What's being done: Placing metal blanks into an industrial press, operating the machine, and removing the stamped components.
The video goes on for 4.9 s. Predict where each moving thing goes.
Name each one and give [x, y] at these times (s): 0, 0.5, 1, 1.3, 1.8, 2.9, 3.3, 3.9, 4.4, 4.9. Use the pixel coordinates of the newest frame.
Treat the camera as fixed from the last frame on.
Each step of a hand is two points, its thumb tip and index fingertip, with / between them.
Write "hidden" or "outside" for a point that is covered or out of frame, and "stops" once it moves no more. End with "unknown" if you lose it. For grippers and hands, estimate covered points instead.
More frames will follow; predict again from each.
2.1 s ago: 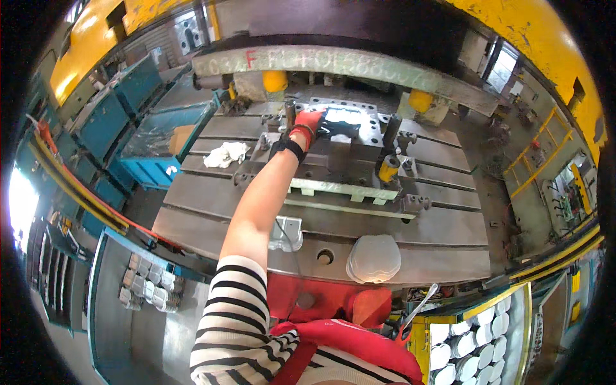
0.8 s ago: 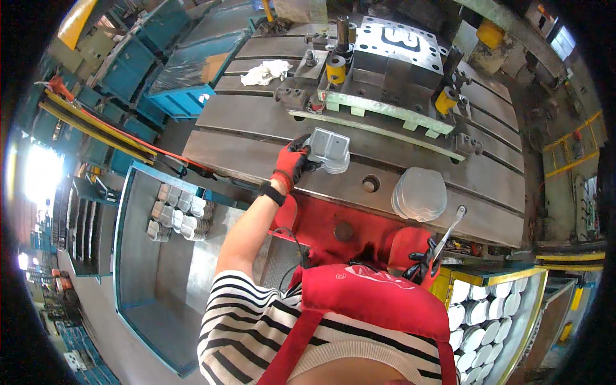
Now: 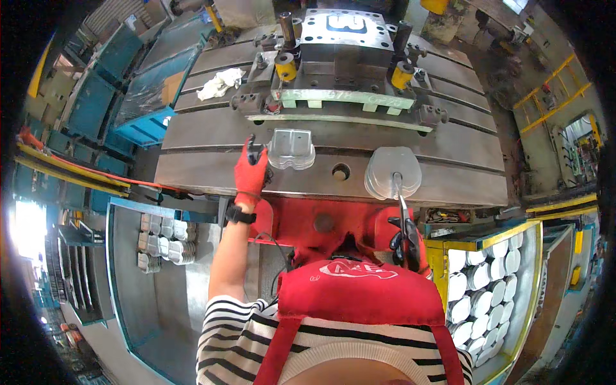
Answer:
long-handled metal pickup tool: [402, 207] [393, 188] [370, 110] [361, 48] [345, 40] [448, 159] hidden hidden hidden [439, 223]
sheet metal workpiece: [395, 171] [379, 145] [345, 66] [352, 21] [344, 21] [342, 29] stops
left hand: [267, 153]/[255, 140] [338, 170]/[341, 163] [315, 111]/[320, 92] [283, 143]/[292, 131] [266, 170]/[273, 160] [202, 223]/[196, 219] [241, 228]/[248, 219] [241, 223]/[243, 215] [249, 225]/[242, 216] [213, 135]/[218, 126]
right hand: [411, 226]/[395, 223] [408, 225]/[386, 224] [395, 150]/[380, 170] [374, 69]/[355, 79] [351, 50]/[338, 63] [432, 195]/[430, 176] [396, 240]/[404, 239] [395, 238]/[399, 236] [396, 236]/[398, 234] [421, 234]/[424, 228]

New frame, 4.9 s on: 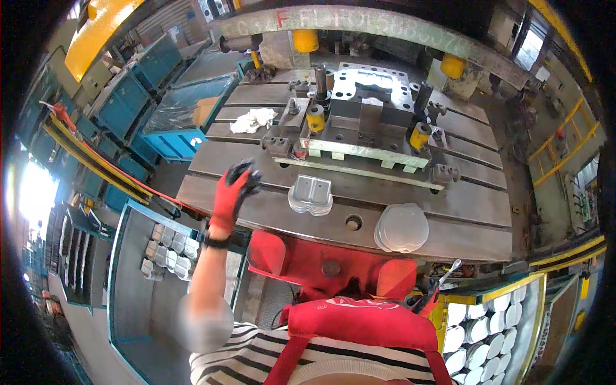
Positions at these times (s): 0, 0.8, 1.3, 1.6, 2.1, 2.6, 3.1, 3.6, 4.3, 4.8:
long-handled metal pickup tool: [444, 278] [439, 283] [430, 255] [427, 248] [423, 255] [422, 254] [411, 258] [403, 260] [391, 270] [386, 266]
sheet metal workpiece: [373, 91] [381, 81] [245, 130] [259, 186] [315, 190] stops
sheet metal workpiece: [402, 227] [402, 227] [402, 227] [402, 227] [402, 227] [402, 227] [404, 226] [391, 216] [378, 225] [373, 219]
left hand: [246, 171]/[251, 163] [352, 76]/[352, 77] [216, 144]/[216, 124] [234, 200]/[236, 186] [301, 200]/[298, 184] [299, 199]/[291, 182] [302, 212]/[295, 194] [362, 244]/[366, 226] [349, 236]/[357, 223] [344, 232]/[350, 223]
right hand: [425, 288]/[428, 282] [426, 304]/[430, 298] [417, 278]/[417, 269] [416, 272]/[414, 264] [412, 276]/[410, 266] [413, 279]/[411, 268] [418, 278]/[403, 276] [406, 299]/[401, 286] [394, 316]/[392, 295] [394, 307]/[396, 286]

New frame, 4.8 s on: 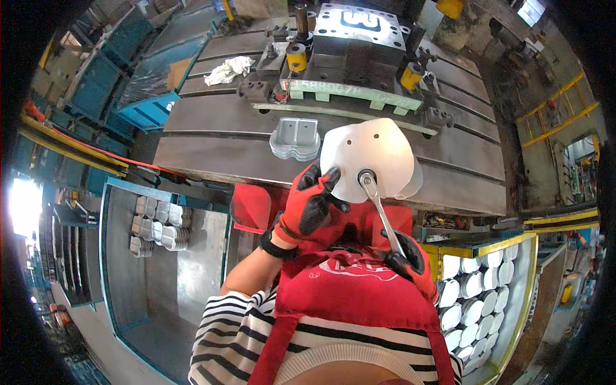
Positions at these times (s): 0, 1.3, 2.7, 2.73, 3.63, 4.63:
long-handled metal pickup tool: [382, 214] [382, 209] [364, 209] [363, 207] [361, 210] [376, 205]
sheet metal workpiece: [367, 160] [359, 161] [344, 172] [343, 172] [346, 172] [353, 160]
left hand: [334, 176]/[340, 166] [330, 177]/[337, 168] [319, 174]/[323, 171] [318, 175]/[323, 172] [327, 180]/[330, 167] [325, 186]/[328, 168]
right hand: [393, 259]/[393, 236] [404, 245]/[389, 236] [388, 241]/[376, 232] [387, 241]/[375, 233] [385, 250]/[377, 235] [391, 250]/[384, 239]

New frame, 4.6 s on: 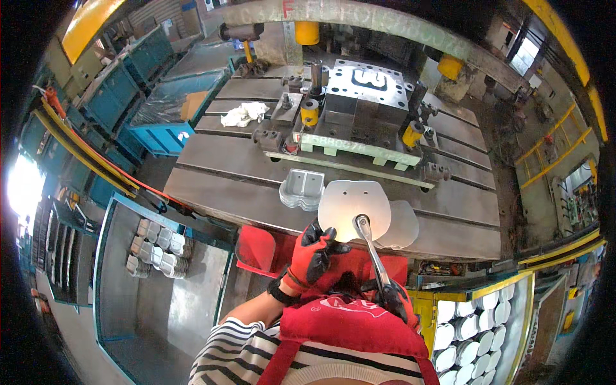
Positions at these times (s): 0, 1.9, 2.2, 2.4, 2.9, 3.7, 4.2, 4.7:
long-handled metal pickup tool: [374, 253] [391, 108] [382, 101] [386, 103] [386, 101] hidden hidden hidden
sheet metal workpiece: [354, 211] [386, 88] [378, 84] [378, 85] [374, 86] [370, 85] [370, 85] hidden
left hand: [329, 234]/[332, 218] [291, 222]/[303, 218] [292, 221]/[303, 218] [293, 222]/[305, 219] [299, 223]/[311, 220] [245, 258]/[247, 254] [242, 251]/[240, 247] [254, 254]/[241, 249]
right hand: [386, 293]/[380, 284] [405, 131]/[394, 131] [395, 120]/[385, 117] [404, 124]/[401, 113] [406, 123]/[399, 117] [396, 299]/[403, 298] [388, 291]/[395, 291] [387, 293]/[393, 290]

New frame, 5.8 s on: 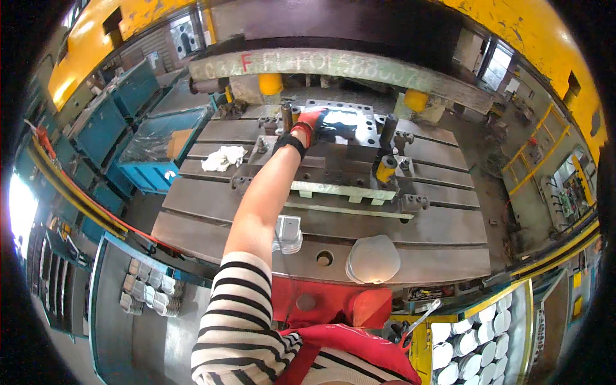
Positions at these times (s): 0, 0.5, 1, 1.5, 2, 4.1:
long-handled metal pickup tool: [420, 321] [428, 302] [416, 291] [399, 289] [389, 287] [439, 279]
sheet metal workpiece: [341, 123] [307, 128] [282, 224] stops
sheet metal workpiece: [373, 259] [373, 259] [373, 259] [373, 259] [376, 258] [345, 121]
left hand: [329, 121]/[332, 115] [276, 129]/[281, 121] [265, 229]/[265, 218] [264, 231]/[263, 223] [191, 229]/[193, 219] [169, 293]/[160, 289]
right hand: [399, 316]/[400, 309] [409, 316]/[409, 307] [401, 312]/[399, 304] [401, 318]/[394, 309] [395, 309]/[380, 309] [422, 283]/[426, 283]

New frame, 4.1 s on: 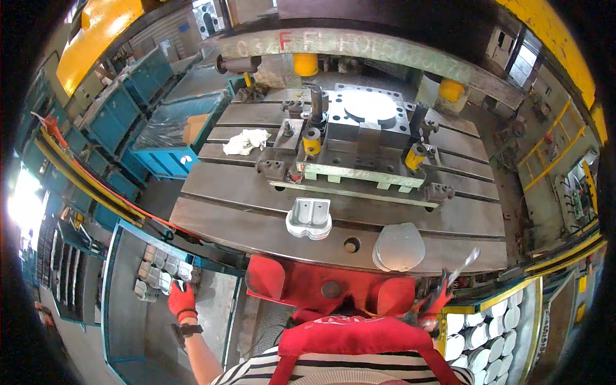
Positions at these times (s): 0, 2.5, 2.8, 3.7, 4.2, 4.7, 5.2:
long-handled metal pickup tool: [460, 269] [445, 305] [450, 293] [428, 279] [405, 275] [420, 223] [383, 127]
sheet metal workpiece: [370, 105] [364, 98] [358, 92] [311, 213] stops
flat metal blank: [399, 246] [399, 246] [399, 246] [399, 246] [401, 246] [413, 189] [382, 106]
left hand: [187, 284]/[177, 280] [357, 93]/[356, 92] [331, 87]/[327, 77] [287, 218]/[283, 210] [235, 227]/[232, 215] [166, 242]/[152, 231] [276, 267]/[257, 251]
right hand: [444, 272]/[447, 272] [423, 318]/[429, 321] [432, 307]/[433, 304] [417, 300]/[414, 290] [412, 296]/[397, 295] [423, 256]/[404, 254] [391, 144]/[379, 155]

